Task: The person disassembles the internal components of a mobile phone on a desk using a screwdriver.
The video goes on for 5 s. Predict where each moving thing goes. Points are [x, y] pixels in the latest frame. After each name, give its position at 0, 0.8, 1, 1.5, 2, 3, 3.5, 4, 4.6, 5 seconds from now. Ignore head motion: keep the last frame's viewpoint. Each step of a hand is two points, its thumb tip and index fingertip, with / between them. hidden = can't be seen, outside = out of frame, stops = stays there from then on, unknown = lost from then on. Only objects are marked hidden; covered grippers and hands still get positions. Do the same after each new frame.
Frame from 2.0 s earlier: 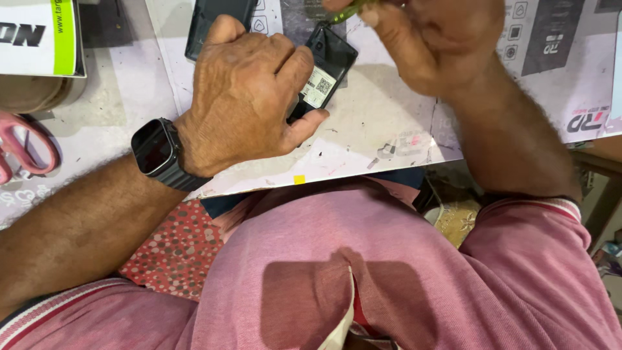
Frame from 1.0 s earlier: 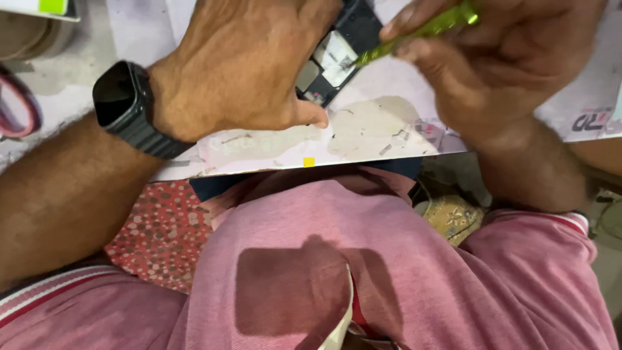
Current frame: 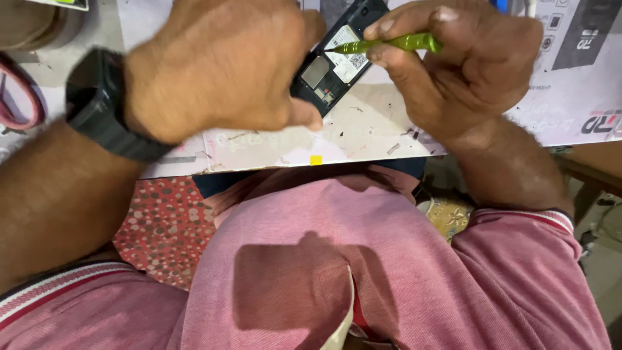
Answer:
green precision screwdriver: [385, 45] [384, 33] [372, 36] [387, 27] [385, 27] [391, 27] [390, 28] [386, 25] [372, 27] [370, 25]
black mobile phone with open back: [340, 56] [346, 44] [343, 45] [344, 46] [345, 46] [347, 46] [347, 46] [348, 45] stops
left hand: [310, 118]/[289, 54] [316, 104]/[294, 44] [316, 104]/[298, 43] [315, 104]/[297, 46] [314, 105]/[299, 43] [312, 99]/[297, 43] [314, 102]/[297, 44] [314, 100]/[297, 44] [325, 99]/[306, 34] [324, 101]/[304, 40]
right hand: [382, 42]/outside [377, 41]/outside [372, 49]/[416, 11] [378, 24]/outside [379, 28]/outside [393, 28]/outside [385, 20]/outside [372, 36]/outside [377, 36]/[402, 13] [366, 36]/[387, 12]

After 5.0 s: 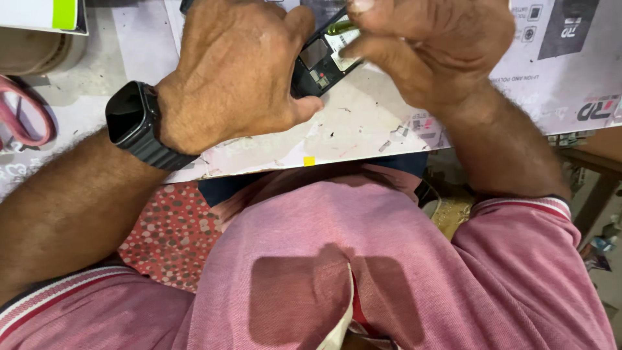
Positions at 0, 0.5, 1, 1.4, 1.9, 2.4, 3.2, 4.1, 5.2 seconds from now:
green precision screwdriver: [348, 25] [362, 10] [358, 11] [351, 18] [346, 16] [346, 29] [344, 24] [353, 22] [360, 30]
right hand: [346, 36]/[362, 13] [382, 17]/[395, 10] [381, 18]/[387, 7] [366, 25]/[372, 4] [360, 30]/[360, 20] [353, 46]/[362, 23] [356, 31]/[363, 9] [363, 23]/[370, 5] [347, 42]/[368, 14]

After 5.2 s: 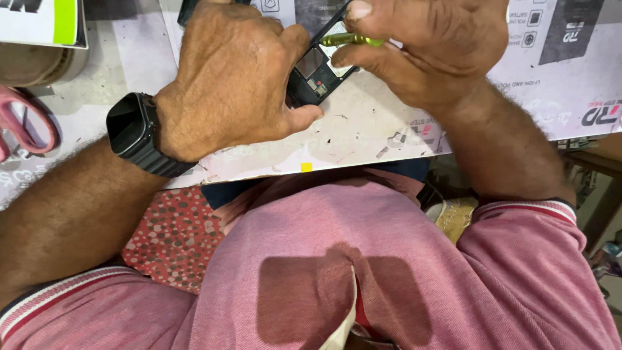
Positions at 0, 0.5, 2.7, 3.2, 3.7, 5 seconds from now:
green precision screwdriver: [352, 39] [339, 38] hidden [357, 13] [365, 23] [362, 31]
black mobile phone with open back: [332, 53] [333, 54] [331, 52] [332, 54] [333, 55] [321, 63]
left hand: [313, 112]/[283, 61] [312, 112]/[284, 60] [311, 109]/[283, 59] [314, 113]/[280, 61] [313, 108]/[285, 59] [302, 74]/[283, 51]
right hand: [340, 51]/[359, 22] [333, 54]/[342, 33] unknown

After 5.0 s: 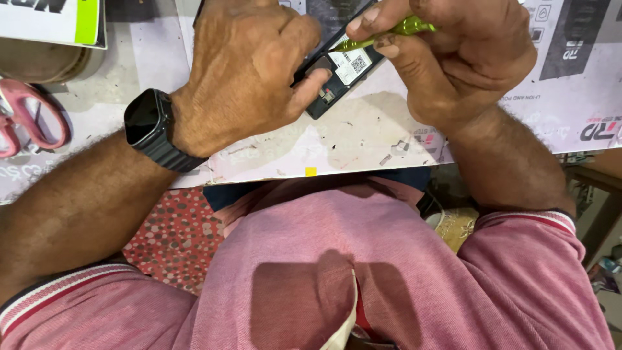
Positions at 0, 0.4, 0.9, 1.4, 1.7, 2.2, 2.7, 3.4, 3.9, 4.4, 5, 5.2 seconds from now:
green precision screwdriver: [383, 36] [398, 26] [416, 21] outside [386, 51] [384, 62] [370, 62] [365, 64] [353, 61] stops
black mobile phone with open back: [343, 65] [355, 60] [355, 60] [355, 60] [340, 39] [332, 43] stops
left hand: [317, 76]/[301, 54] [299, 37]/[288, 50] [258, 3]/outside [299, 35]/[280, 10] [314, 114]/[295, 38] [304, 106]/[290, 60] [303, 105]/[289, 59] [304, 106]/[286, 67] stops
right hand: [392, 23]/outside [403, 24]/outside [425, 10]/outside outside [384, 54]/[413, 18] [389, 76]/[423, 29] [373, 74]/[382, 34] [381, 66]/[378, 55] [360, 69]/[358, 51] [350, 92]/[364, 53] [353, 83]/[363, 47] [352, 61]/[358, 43]

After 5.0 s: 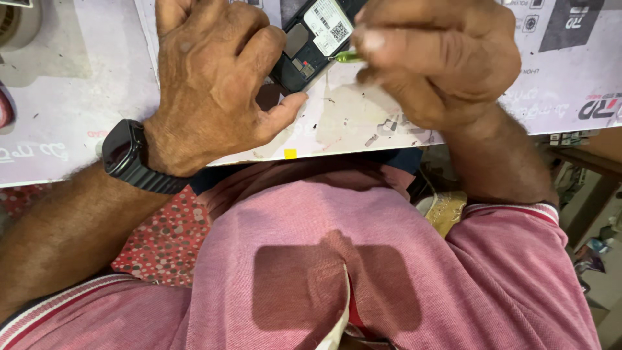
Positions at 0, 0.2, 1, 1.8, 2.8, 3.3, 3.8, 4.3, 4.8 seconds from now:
green precision screwdriver: [354, 56] [351, 60] [349, 59] [340, 58] [365, 53] [350, 54] [350, 59] [354, 57] [369, 59]
right hand: [354, 86]/[367, 47] [352, 58]/[360, 44] [370, 60]/[355, 49] [356, 68]/[359, 58] [353, 85]/[378, 36] [360, 60]/[365, 45] [365, 73]/[367, 52] [376, 54]/[372, 40] [366, 55]/[371, 39]

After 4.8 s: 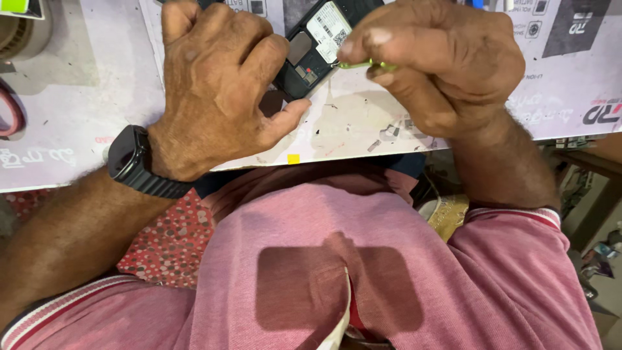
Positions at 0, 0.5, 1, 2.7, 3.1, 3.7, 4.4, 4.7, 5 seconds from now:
green precision screwdriver: [367, 65] [364, 51] [374, 45] [355, 71] [365, 56] [382, 57] [293, 55] [292, 53] [336, 30]
black mobile phone with open back: [325, 38] [324, 38] [321, 43] [316, 49] [313, 44] [309, 48] [300, 62] [297, 62] [295, 59]
left hand: [296, 104]/[279, 56] [296, 105]/[277, 58] [294, 108]/[275, 58] [285, 110]/[270, 67] [282, 113]/[267, 64] [281, 106]/[262, 56] [286, 108]/[219, 13] [283, 108]/[213, 10] [280, 108]/[199, 7]
right hand: [365, 61]/[368, 46] [345, 80]/[367, 22] [371, 40]/[391, 7] [342, 84]/[358, 58] [363, 43]/[377, 33] [358, 64]/[397, 32] [300, 42]/[337, 18] [304, 41]/[335, 14] [343, 16]/outside

